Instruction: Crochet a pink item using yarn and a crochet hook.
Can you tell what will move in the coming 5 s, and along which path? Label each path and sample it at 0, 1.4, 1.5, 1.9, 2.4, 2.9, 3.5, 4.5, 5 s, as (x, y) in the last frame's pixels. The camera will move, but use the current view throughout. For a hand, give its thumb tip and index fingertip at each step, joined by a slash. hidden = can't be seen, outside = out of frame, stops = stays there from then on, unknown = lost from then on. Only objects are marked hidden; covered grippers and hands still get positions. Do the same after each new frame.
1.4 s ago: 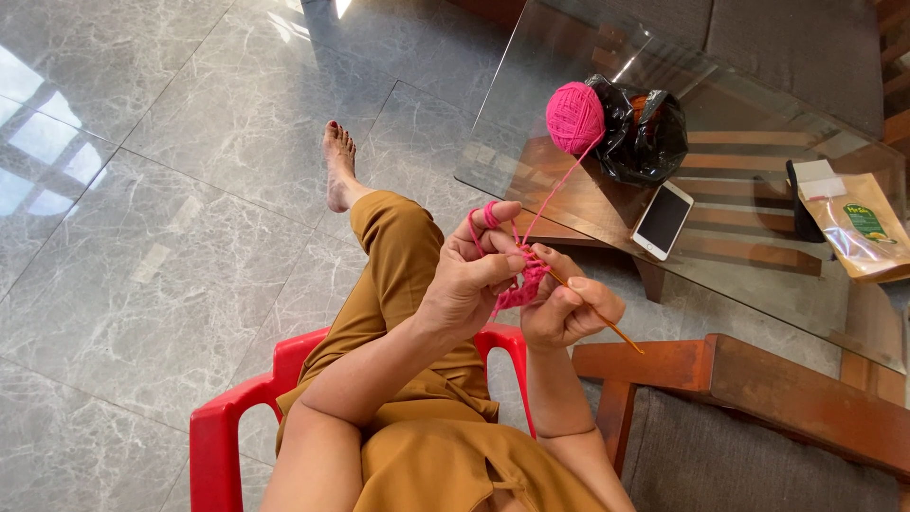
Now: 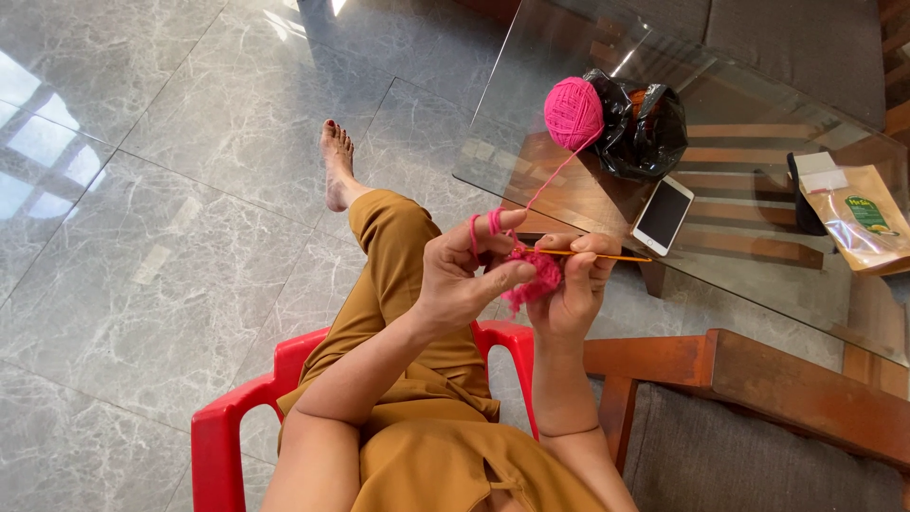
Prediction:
orange crochet hook: (590, 255) (591, 310) (591, 310) (585, 317) (593, 257) (568, 228) (759, 316) (645, 255) (575, 255)
pink crocheted piece: (536, 277) (526, 281) (525, 280) (519, 283) (510, 297) (531, 262) (666, 323) (582, 297) (541, 285)
left hand: (533, 270)/(517, 212) (528, 257)/(512, 216) (525, 254)/(510, 218) (518, 254)/(506, 227) (527, 276)/(522, 255) (527, 249)/(521, 228) (482, 255)/(461, 276) (465, 281)/(458, 306) (498, 297)/(516, 190)
right hand: (593, 258)/(585, 253) (583, 305)/(587, 293) (583, 306)/(587, 294) (578, 308)/(584, 300) (607, 257)/(594, 254) (561, 228)/(549, 229) (780, 297)/(764, 301) (660, 252)/(645, 255) (578, 256)/(562, 256)

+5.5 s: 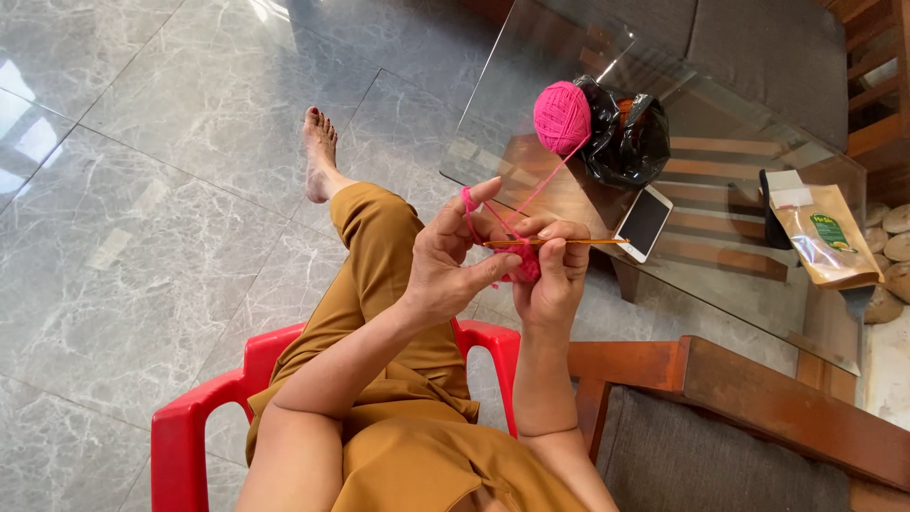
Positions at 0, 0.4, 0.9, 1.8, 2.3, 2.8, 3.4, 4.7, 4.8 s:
orange crochet hook: (556, 242) (556, 267) (565, 246) (581, 242) (588, 256) (571, 280) (539, 289) (552, 277) (578, 276)
pink crocheted piece: (522, 262) (511, 250) (523, 253) (502, 259) (505, 257) (501, 257) (503, 251) (520, 247) (537, 250)
left hand: (523, 260)/(492, 172) (526, 251)/(486, 177) (520, 262)/(503, 191) (499, 245)/(492, 198) (501, 243)/(493, 196) (505, 235)/(490, 194) (508, 222)/(492, 208) (519, 231)/(503, 184) (503, 225)/(504, 212)
right hand: (561, 243)/(550, 239) (546, 261)/(546, 252) (573, 249)/(561, 244) (583, 240)/(570, 239) (581, 254)/(569, 250) (551, 268)/(545, 268) (521, 262)/(522, 262) (533, 252)/(540, 249) (569, 256)/(580, 253)

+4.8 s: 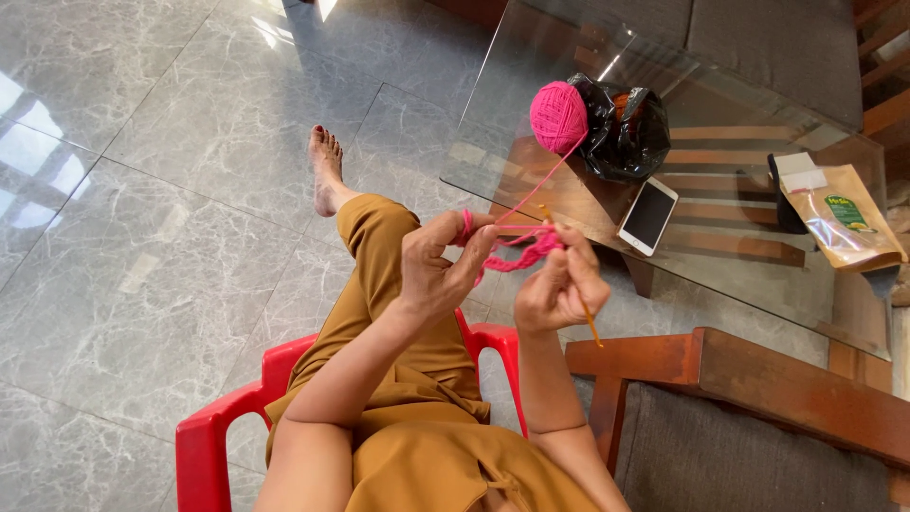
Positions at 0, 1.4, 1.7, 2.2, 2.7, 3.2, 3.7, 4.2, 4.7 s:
orange crochet hook: (572, 277) (551, 288) (555, 282) (560, 280) (569, 288) (584, 255) (558, 248) (558, 255) (555, 263)
pink crocheted piece: (529, 253) (517, 270) (520, 266) (515, 264) (507, 267) (519, 282) (527, 279) (526, 283) (524, 272)
left hand: (494, 231)/(494, 217) (532, 245)/(516, 192) (529, 244)/(515, 195) (520, 237)/(505, 190) (513, 237)/(498, 193) (514, 243)/(513, 223) (499, 256)/(470, 157) (521, 276)/(461, 154) (519, 258)/(440, 157)
right hand: (561, 257)/(573, 254) (536, 272)/(548, 270) (534, 263)/(543, 261) (539, 262)/(545, 259) (551, 272)/(556, 272) (570, 248)/(578, 249) (551, 242)/(552, 245) (547, 251)/(549, 253) (535, 254)/(545, 258)

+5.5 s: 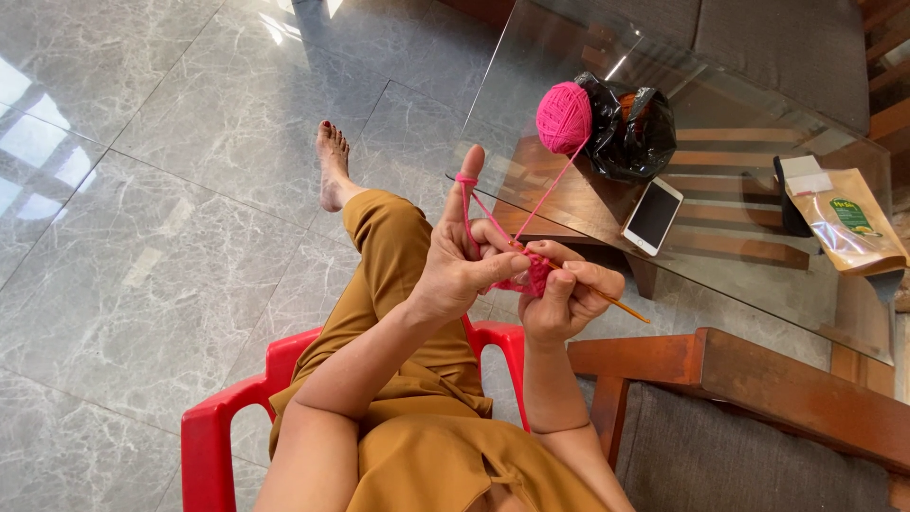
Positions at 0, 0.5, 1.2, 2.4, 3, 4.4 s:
orange crochet hook: (583, 284) (591, 304) (604, 292) (556, 287) (591, 294) (608, 275)
pink crocheted piece: (532, 274) (523, 282) (519, 293) (540, 257) (533, 281) (524, 286)
left hand: (528, 263)/(472, 157) (522, 267)/(474, 156) (514, 277)/(510, 196) (538, 263)/(519, 187) (532, 266)/(511, 179) (528, 262)/(524, 235)
right hand: (568, 274)/(575, 275) (572, 290)/(581, 289) (587, 291)/(590, 286) (537, 270)/(552, 274) (580, 290)/(579, 284) (603, 277)/(603, 271)

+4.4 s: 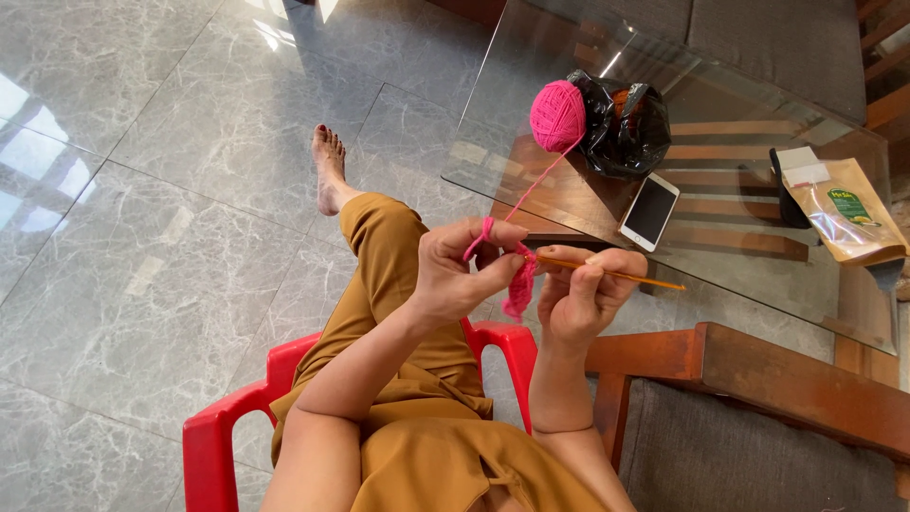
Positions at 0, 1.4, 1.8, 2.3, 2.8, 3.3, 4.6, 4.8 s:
orange crochet hook: (604, 272) (595, 248) (573, 263) (576, 261) (571, 266) (552, 294) (588, 300) (596, 291)
pink crocheted piece: (520, 284) (547, 275) (527, 270) (537, 297) (525, 282) (536, 264) (505, 283) (502, 285)
left hand: (524, 261)/(519, 234) (530, 305)/(495, 142) (529, 263)/(465, 148) (474, 237)/(477, 207) (537, 278)/(524, 195) (527, 263)/(498, 199) (503, 264)/(503, 196) (500, 265)/(507, 205)
right hand: (600, 273)/(600, 268) (589, 247)/(588, 246) (546, 257)/(555, 258) (572, 260)/(572, 256) (550, 258)/(560, 258) (532, 274)/(542, 273) (569, 292)/(573, 287) (585, 291)/(586, 284)

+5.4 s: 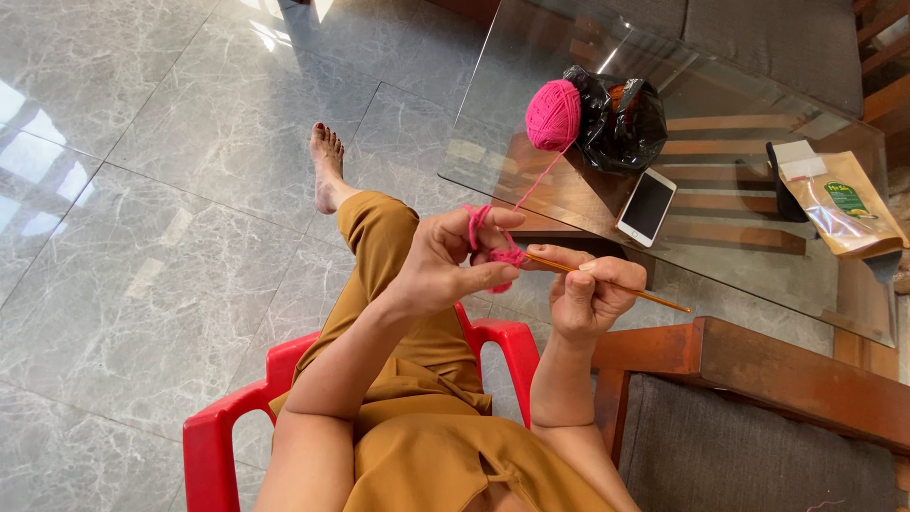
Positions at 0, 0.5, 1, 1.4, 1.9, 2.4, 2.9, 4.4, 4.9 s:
orange crochet hook: (604, 282) (581, 244) (561, 231) (620, 237) (589, 234) (565, 231) (564, 236) (589, 283) (584, 304)
pink crocheted piece: (503, 267) (498, 296) (520, 279) (543, 292) (534, 290) (537, 266) (514, 288) (525, 275) (513, 291)
left hand: (518, 277)/(517, 218) (528, 265)/(515, 237) (510, 263)/(504, 239) (449, 258)/(460, 256) (470, 202)/(433, 210) (527, 280)/(461, 135) (456, 255)/(491, 207) (526, 267)/(496, 171) (514, 265)/(502, 171)
right hand: (591, 279)/(592, 272) (583, 247)/(581, 242) (573, 227)/(566, 227) (632, 233)/(623, 236) (593, 231)/(587, 233) (562, 227)/(559, 227) (569, 230)/(563, 232) (575, 283)/(575, 274) (566, 299)/(573, 294)

